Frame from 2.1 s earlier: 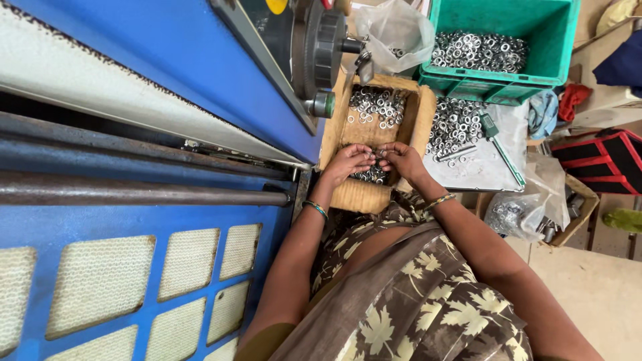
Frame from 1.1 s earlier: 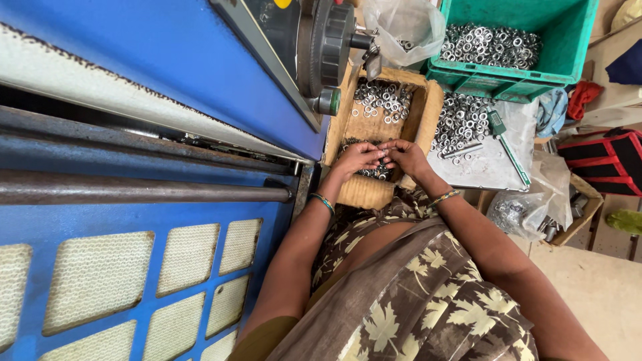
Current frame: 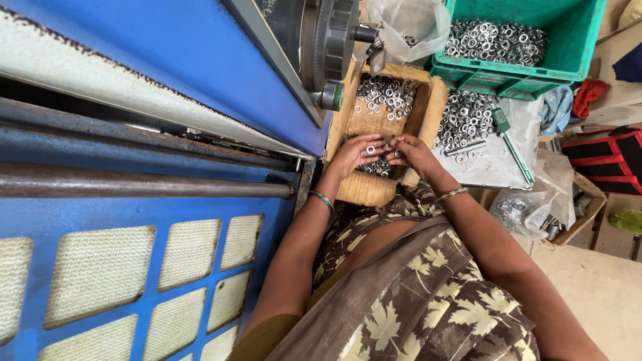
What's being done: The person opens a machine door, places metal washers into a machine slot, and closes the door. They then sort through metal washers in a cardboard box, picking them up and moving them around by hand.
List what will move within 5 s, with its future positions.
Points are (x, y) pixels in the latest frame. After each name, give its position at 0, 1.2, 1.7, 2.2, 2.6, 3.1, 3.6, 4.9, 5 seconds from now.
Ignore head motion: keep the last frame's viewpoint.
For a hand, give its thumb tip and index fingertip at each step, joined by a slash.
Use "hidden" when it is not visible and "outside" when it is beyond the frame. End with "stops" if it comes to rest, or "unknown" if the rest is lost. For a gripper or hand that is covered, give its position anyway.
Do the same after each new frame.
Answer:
small metal washer: (388, 147) (384, 143) (393, 151) (386, 131) (386, 117) (380, 127) (374, 139) (243, 242) (239, 242)
left hand: (369, 141)/(379, 136) (369, 146)/(371, 142) (355, 151)/(356, 153) (355, 156)/(353, 156) (347, 185)/(338, 172) (343, 206)/(333, 188) (218, 293)/(216, 309) (153, 304)/(120, 314) (158, 299)/(119, 313)
right hand: (395, 142)/(391, 143) (390, 145)/(390, 139) (395, 141)/(391, 138) (387, 129)/(382, 123) (385, 106)/(384, 103) (382, 90)/(379, 89) (370, 133)/(371, 137) (242, 240)/(236, 236) (238, 240)/(233, 237)

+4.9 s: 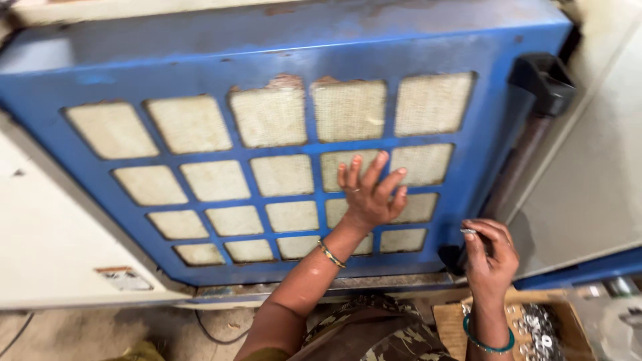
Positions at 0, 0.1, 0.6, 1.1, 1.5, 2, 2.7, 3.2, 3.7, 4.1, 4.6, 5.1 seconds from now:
small metal washer: (467, 231) (465, 228) (451, 216) (455, 219) (459, 220) (455, 221) (448, 216) hidden hidden hidden (461, 266) (400, 186)
left hand: (404, 185)/(401, 167) (406, 186)/(402, 167) (411, 176)/(400, 145) (404, 143)/(375, 104) (407, 140)/(376, 102) (394, 156)/(359, 118) (394, 160)/(358, 125) (391, 161)/(353, 125) (399, 156)/(361, 120) (399, 180)/(374, 136) (285, 173)/(228, 153) (292, 170)/(241, 156)
right hand: (469, 230)/(471, 224) (466, 227)/(469, 222) (452, 217)/(452, 214) (454, 219)/(455, 216) (457, 220)/(457, 215) (454, 224)/(457, 216) (446, 222)/(450, 215) outside outside outside (468, 270)/(460, 262) (411, 184)/(405, 183)

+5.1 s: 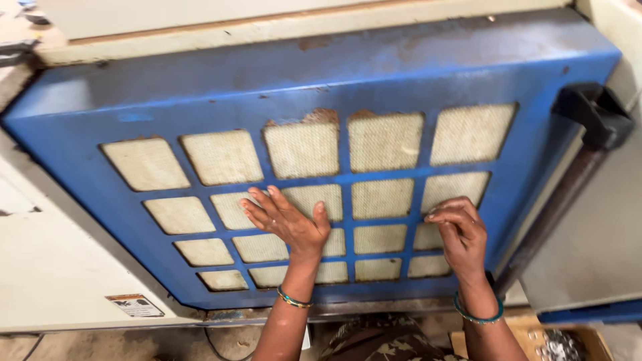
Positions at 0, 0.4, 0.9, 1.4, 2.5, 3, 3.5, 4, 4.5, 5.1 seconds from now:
small metal washer: (428, 218) (431, 209) (419, 207) (419, 211) (420, 201) (420, 200) (408, 206) stops
left hand: (319, 201)/(269, 188) (325, 194)/(277, 178) (332, 199)/(293, 179) (341, 227)/(313, 206) (338, 227)/(318, 210) stops
right hand: (439, 215)/(434, 215) (434, 207)/(432, 202) (420, 205)/(419, 202) (419, 206)/(417, 201) (419, 200)/(425, 198) (414, 202)/(427, 204) (411, 206)/(416, 204) stops

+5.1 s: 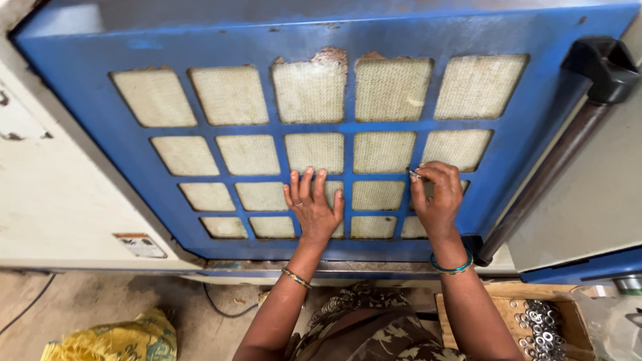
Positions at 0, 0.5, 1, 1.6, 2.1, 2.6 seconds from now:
left hand: (340, 190)/(322, 171) (341, 190)/(325, 171) (355, 184)/(336, 168) (356, 188)/(338, 170) stops

